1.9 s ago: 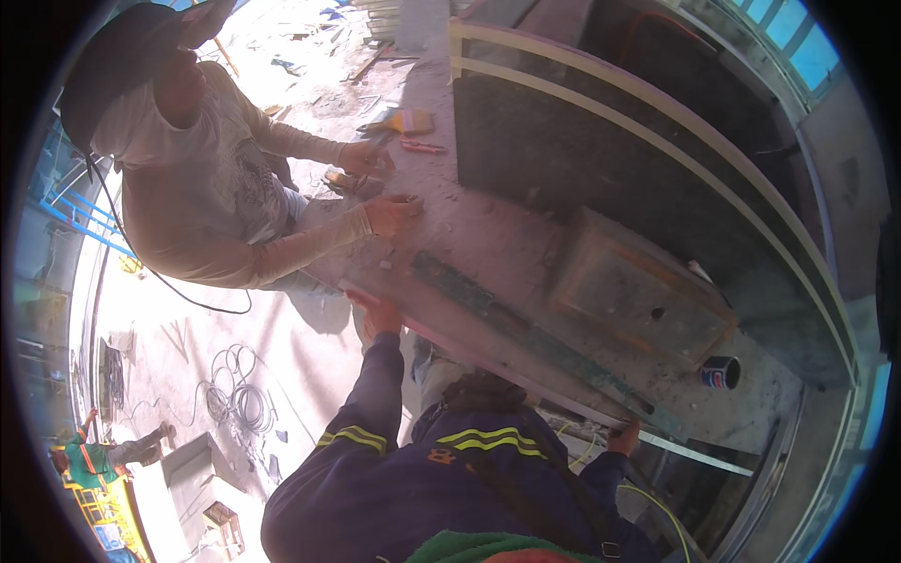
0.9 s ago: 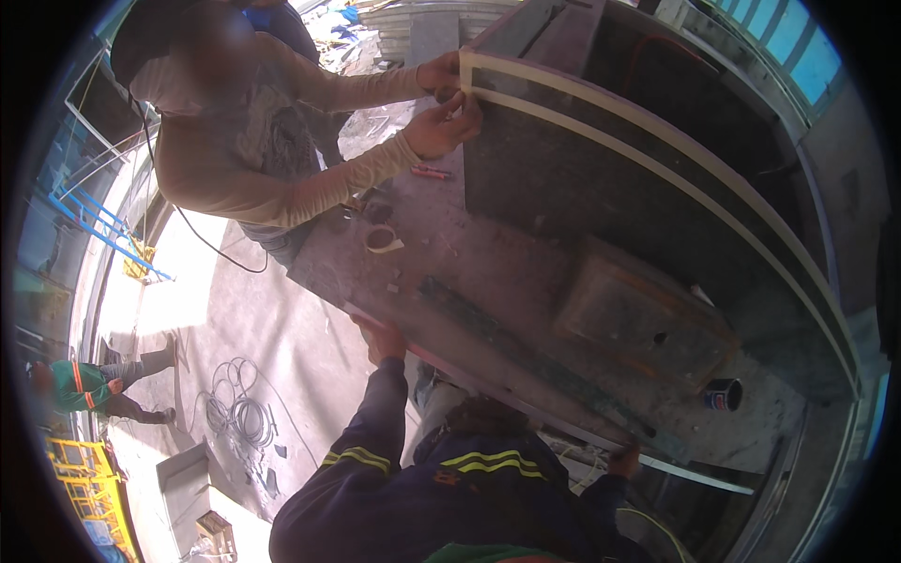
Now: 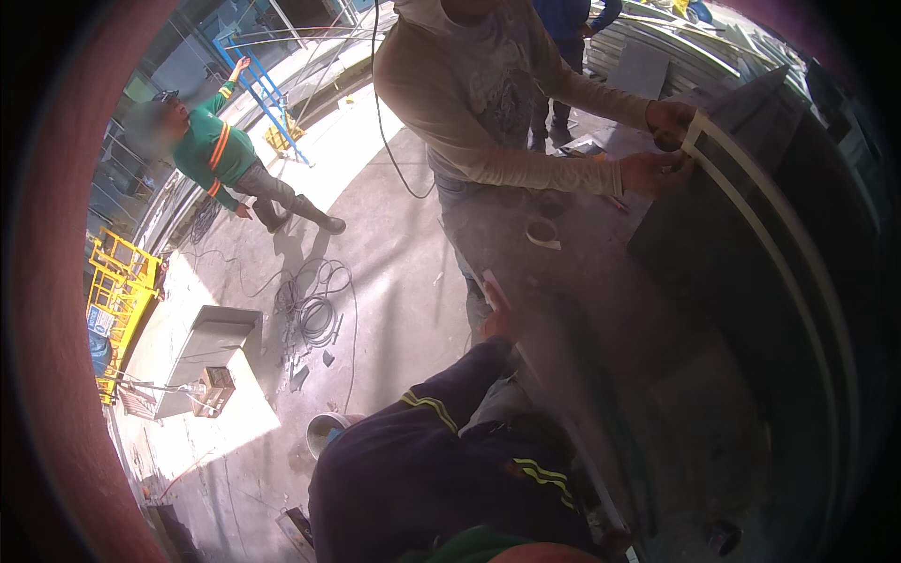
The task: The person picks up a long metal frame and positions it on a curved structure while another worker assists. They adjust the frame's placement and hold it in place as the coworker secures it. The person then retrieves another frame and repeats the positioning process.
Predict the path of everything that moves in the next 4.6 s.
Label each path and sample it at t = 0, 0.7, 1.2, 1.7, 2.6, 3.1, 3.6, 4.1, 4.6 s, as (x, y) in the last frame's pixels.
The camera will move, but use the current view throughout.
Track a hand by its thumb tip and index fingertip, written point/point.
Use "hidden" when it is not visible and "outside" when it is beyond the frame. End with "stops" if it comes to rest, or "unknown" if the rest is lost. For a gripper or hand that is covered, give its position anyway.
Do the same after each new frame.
long aluminum bar: (570, 422) (585, 466) (580, 455) (577, 448) (577, 440) (573, 442) (566, 423) stops
right hand: (619, 526)/(635, 524) (610, 532)/(626, 528) (599, 512)/(622, 514) (591, 493)/(613, 497) (590, 482)/(602, 484) (591, 461)/(607, 467) (683, 168)/(670, 178) (692, 156)/(683, 161) (693, 154)/(685, 156)

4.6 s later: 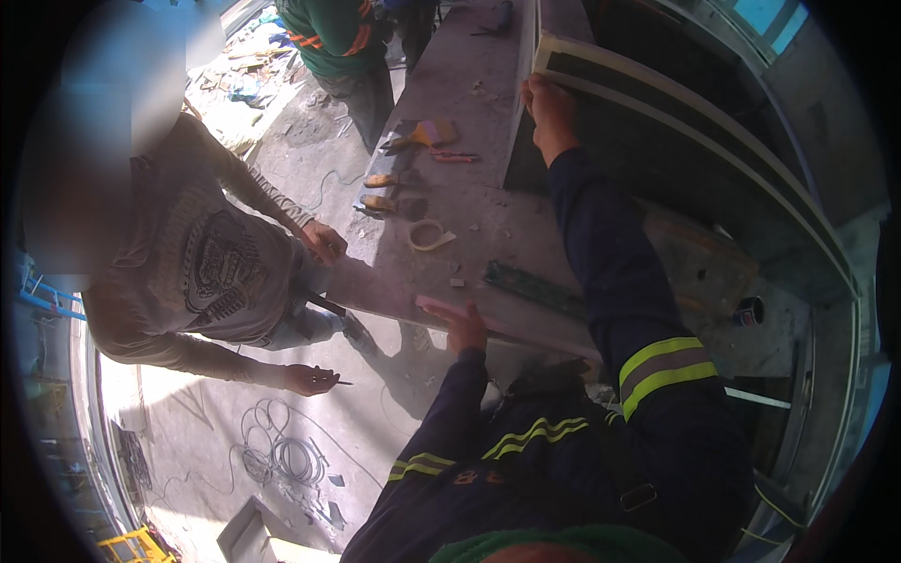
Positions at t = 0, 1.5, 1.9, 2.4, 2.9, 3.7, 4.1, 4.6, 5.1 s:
long aluminum bar: (580, 352) (569, 349) (568, 347) (572, 349) (569, 351) (593, 357) (602, 356) (646, 366) (674, 366)
left hand: (470, 301)/(423, 308) (468, 301)/(422, 309) (468, 303)/(422, 309) (470, 303)/(423, 310) (468, 302)/(421, 308) (467, 301)/(420, 306) (465, 297)/(418, 303) (442, 288)/(398, 292) (463, 282)/(409, 287)
right hand: (532, 73)/(524, 79) (528, 75)/(520, 79) (530, 75)/(520, 79) (529, 75)/(520, 79) (520, 69)/(512, 83) (609, 387)/(611, 391) (576, 444)/(579, 442) (626, 371)/(624, 368) (687, 367)/(679, 365)

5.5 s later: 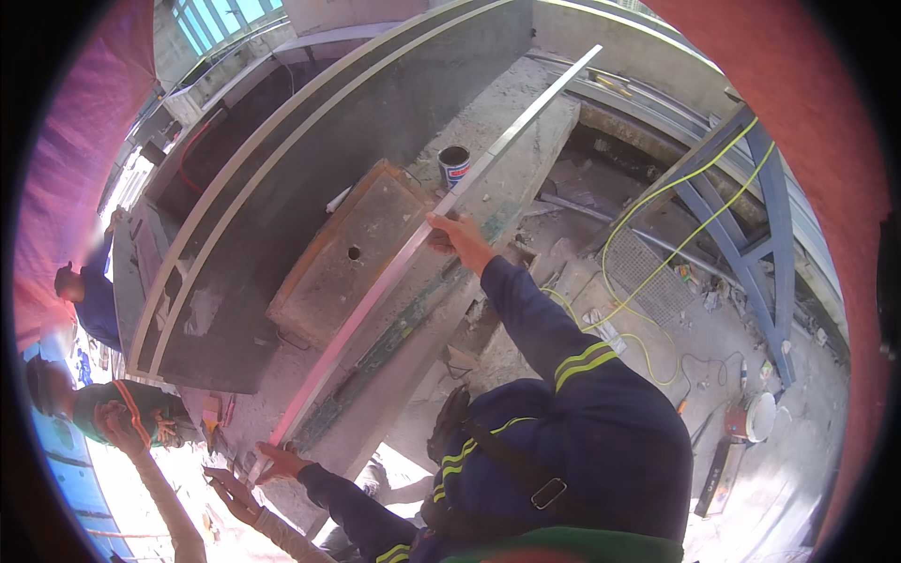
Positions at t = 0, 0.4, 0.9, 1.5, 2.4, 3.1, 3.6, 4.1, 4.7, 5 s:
long aluminum bar: (429, 228) (488, 297) (522, 356) (554, 395) (540, 432) (496, 433) (446, 434) (407, 384) (430, 329) (420, 304)
left hand: (261, 439)/(262, 480) (299, 436)/(288, 457) (323, 384)/(299, 391) (347, 350)/(324, 348) (286, 334)/(276, 326) (262, 361)/(258, 338) (249, 395)/(252, 365) (346, 382)/(336, 360) (402, 371)/(396, 359) (397, 350)/(388, 337)
right hand: (433, 218)/(434, 226) (463, 324)/(465, 319) (493, 375)/(494, 372) (512, 407)/(512, 405) (520, 426)/(524, 421) (532, 427)/(527, 427) (543, 425)/(533, 426) (561, 406)/(550, 412) (551, 398)/(548, 392) (550, 368)/(550, 371)

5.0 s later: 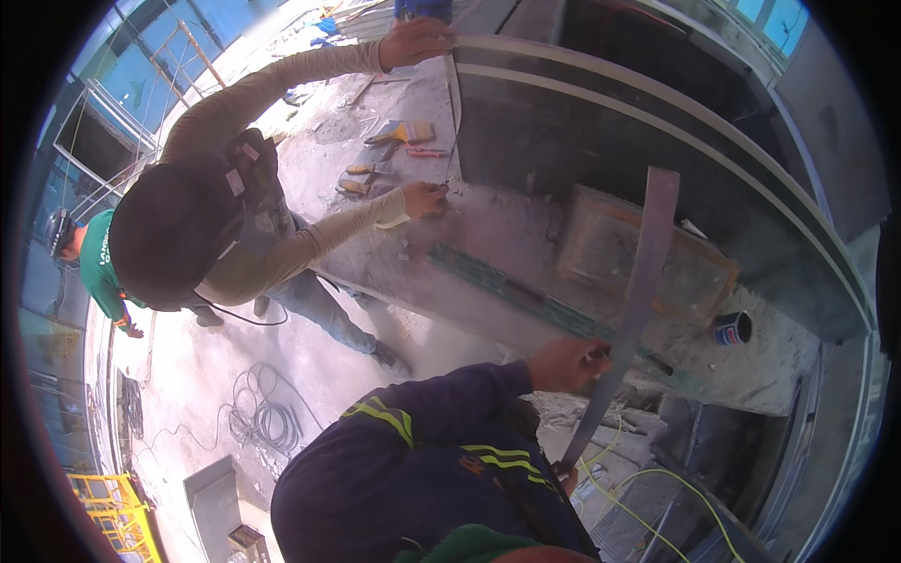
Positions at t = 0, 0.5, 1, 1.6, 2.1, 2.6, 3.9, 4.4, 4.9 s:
long aluminum bar: (622, 345) (608, 340) (638, 343) (630, 355) (693, 437) outside outside outside outside
left hand: (605, 366)/(609, 348) (596, 359)/(596, 339) (517, 422)/(523, 402) (406, 412)/(402, 407) (421, 420)/(419, 422) (440, 449)/(441, 444) (437, 460)/(436, 455) (427, 454)/(423, 449) (434, 444)/(432, 441)
right hand: (567, 464)/(564, 466) (553, 463)/(558, 459) (571, 467)/(563, 466) (567, 474)/(559, 471) (594, 516)/(588, 512) outside outside outside outside

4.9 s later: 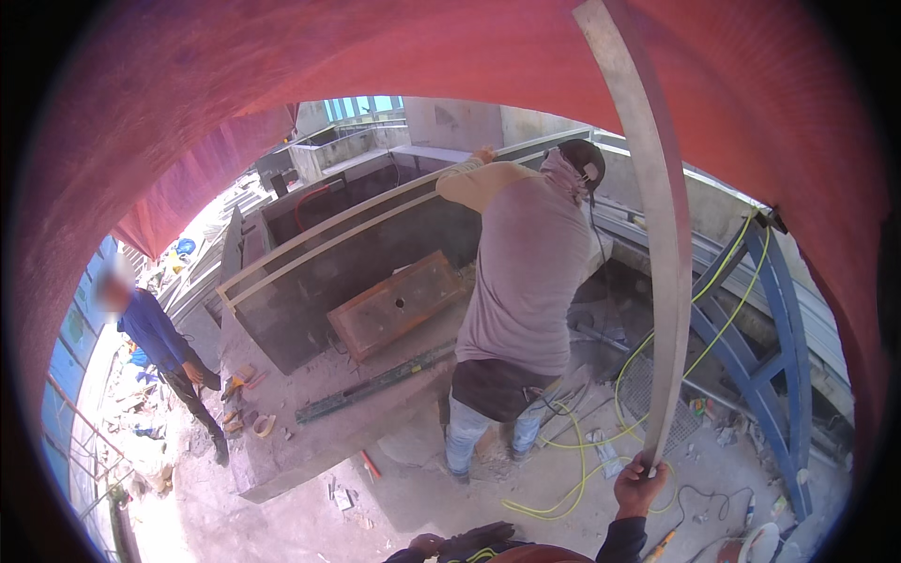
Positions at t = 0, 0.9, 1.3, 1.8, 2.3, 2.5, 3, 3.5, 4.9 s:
long aluminum bar: (672, 310) (642, 337) (542, 342) (482, 415) (444, 457) (420, 450) (393, 490) (424, 529) (457, 531)
left hand: (444, 539)/(444, 542) (437, 545)/(434, 541) (439, 536)/(438, 532) (487, 470)/(482, 434) (499, 466)/(486, 437) (485, 472)/(474, 446) (383, 477)/(366, 458) (272, 497)/(280, 493) outside
right hand: (662, 458)/(648, 452) (656, 462)/(640, 457) (632, 468)/(613, 466) (600, 479)/(584, 482) (590, 500)/(568, 504) (597, 503)/(581, 506) (555, 523)/(564, 520) (578, 498)/(572, 503) (378, 535)/(381, 534)

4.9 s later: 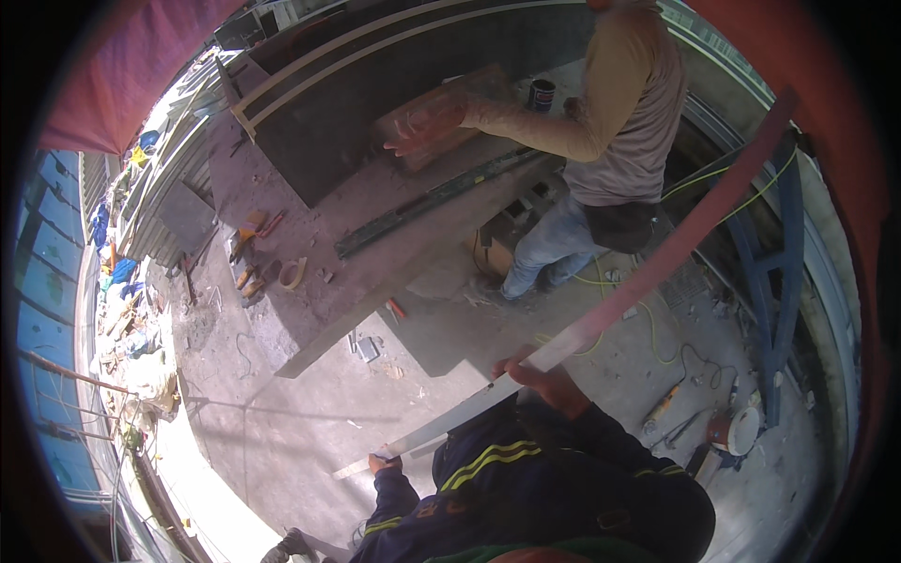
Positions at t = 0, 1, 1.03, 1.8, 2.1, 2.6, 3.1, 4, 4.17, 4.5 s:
long aluminum bar: (542, 360) (374, 273) (377, 267) (399, 139) (370, 115) (364, 73) (328, 93) (325, 93) (331, 88) (359, 71)
left hand: (367, 450)/(374, 443) (364, 512)/(371, 498) (361, 518)/(366, 502) (219, 340)/(205, 347) (230, 245)/(213, 251) (244, 164)/(243, 171) (243, 150)/(252, 152) stops
right hand: (511, 371)/(510, 370) (341, 296)/(363, 310) (343, 286)/(364, 300) (419, 82)/(418, 92) (371, 90)/(380, 92) (391, 54)/(402, 53) (405, 56)/(409, 51) (408, 53)/(410, 48) (396, 64)/(404, 60) (351, 211)/(361, 192)

